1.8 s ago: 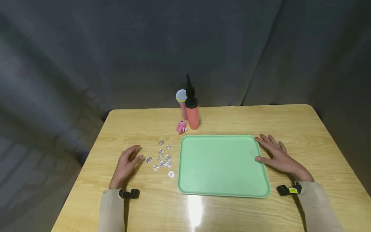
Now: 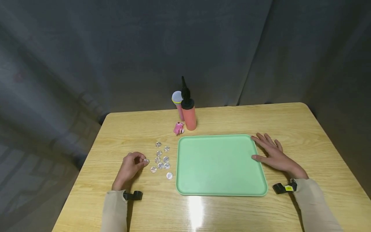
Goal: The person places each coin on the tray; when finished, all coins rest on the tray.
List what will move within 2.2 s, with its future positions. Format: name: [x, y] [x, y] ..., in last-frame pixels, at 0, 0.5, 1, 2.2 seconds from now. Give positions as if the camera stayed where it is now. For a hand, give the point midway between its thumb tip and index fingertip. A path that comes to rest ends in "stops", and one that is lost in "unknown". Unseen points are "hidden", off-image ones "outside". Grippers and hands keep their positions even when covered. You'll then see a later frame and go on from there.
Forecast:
silver coin: [147, 162] [147, 161] [146, 159] [176, 146]
left hand: [147, 163] [145, 163] [143, 159] [175, 145]

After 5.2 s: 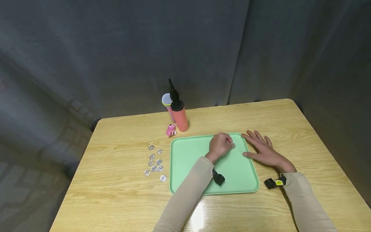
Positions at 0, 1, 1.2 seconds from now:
left hand: [236, 145] [229, 142] [221, 141]

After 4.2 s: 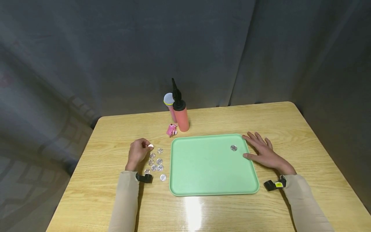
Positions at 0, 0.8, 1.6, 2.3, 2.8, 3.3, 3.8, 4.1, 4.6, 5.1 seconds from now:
silver coin: [151, 146] [151, 147] [155, 142] [171, 140] [186, 140] [202, 141] [215, 143] [222, 146] [224, 147] [226, 149]
left hand: [151, 148] [149, 147] [154, 142] [170, 139] [186, 139] [203, 139] [217, 142] [224, 145] [227, 146] [230, 148]

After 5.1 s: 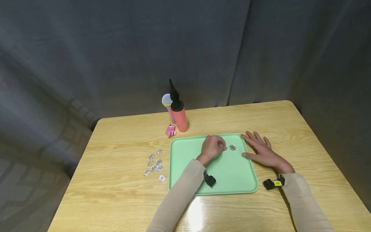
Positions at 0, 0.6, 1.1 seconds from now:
left hand: [229, 147] [226, 143] [217, 139]

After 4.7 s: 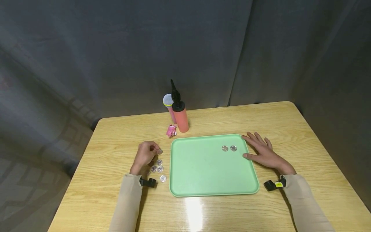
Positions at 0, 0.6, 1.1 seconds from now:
silver coin: [159, 151] [161, 147] [168, 141]
left hand: [159, 152] [160, 147] [167, 140]

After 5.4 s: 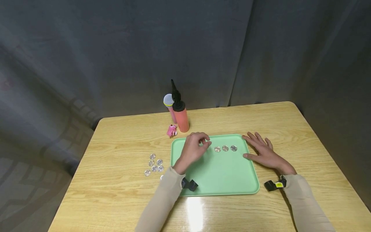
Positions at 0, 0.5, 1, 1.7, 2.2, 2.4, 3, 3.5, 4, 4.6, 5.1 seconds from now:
left hand: [213, 142] [196, 141] [180, 141] [159, 145] [152, 153] [153, 155] [154, 157] [154, 157] [152, 157] [148, 154] [151, 150]

